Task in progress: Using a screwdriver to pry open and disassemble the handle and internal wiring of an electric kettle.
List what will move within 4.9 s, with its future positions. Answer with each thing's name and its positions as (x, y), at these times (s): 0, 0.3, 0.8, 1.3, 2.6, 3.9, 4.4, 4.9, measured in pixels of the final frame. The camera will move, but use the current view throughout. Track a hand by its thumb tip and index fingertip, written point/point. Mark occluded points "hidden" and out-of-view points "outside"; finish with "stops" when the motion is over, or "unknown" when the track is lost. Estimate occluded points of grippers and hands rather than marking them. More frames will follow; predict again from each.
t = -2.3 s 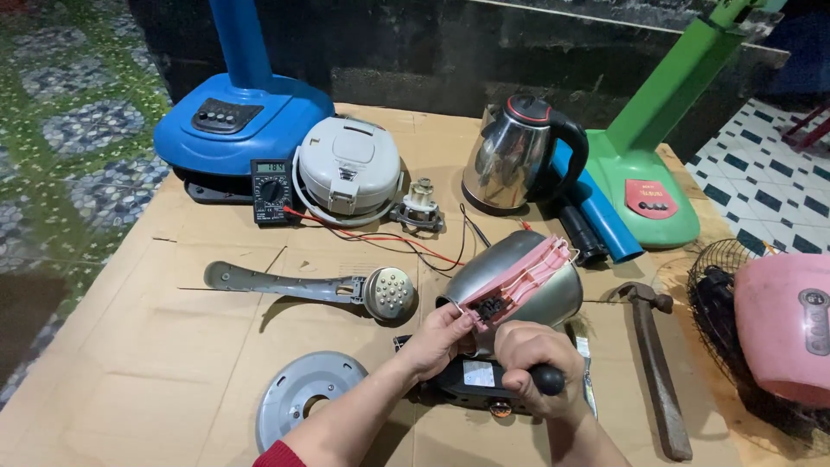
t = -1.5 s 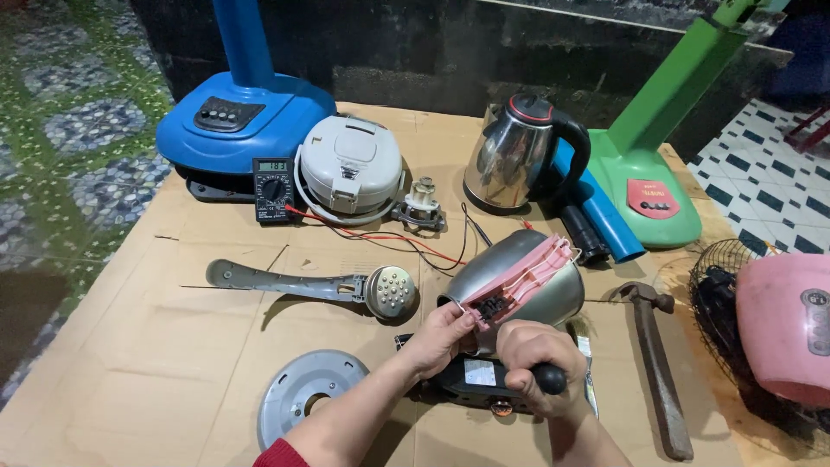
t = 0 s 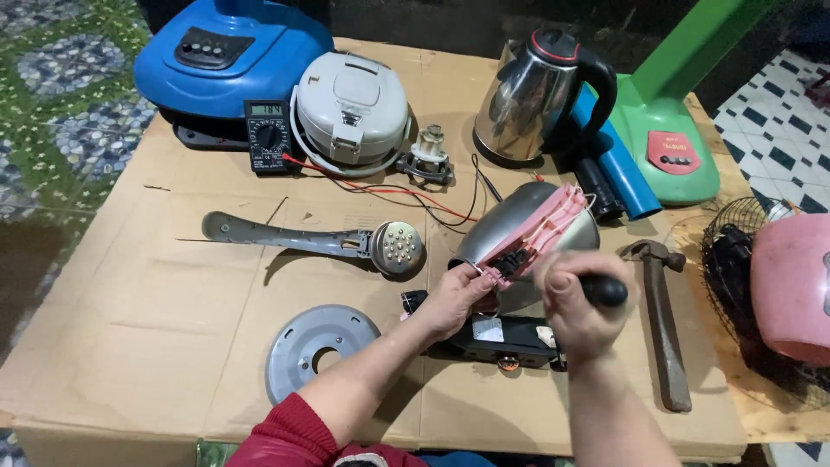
steel kettle with pink handle: (527, 236) (526, 241) (526, 248) (543, 250) (537, 249) (559, 250) stops
black-handled screwdriver: (586, 284) (590, 299) (607, 336) (677, 298) (651, 289) (530, 424) hidden hidden
left hand: (494, 276)/(497, 274) (498, 280)/(500, 278) (502, 296)/(506, 293) (538, 276)/(532, 279) (523, 278)/(523, 277) (547, 241)/(540, 245) (564, 229)/(556, 231) (561, 225)/(554, 229)
right hand: (553, 276)/(552, 277) (566, 282)/(564, 283) (583, 355)/(571, 346) (705, 275)/(697, 270) (655, 312)/(637, 311) (475, 384)/(463, 389) unknown

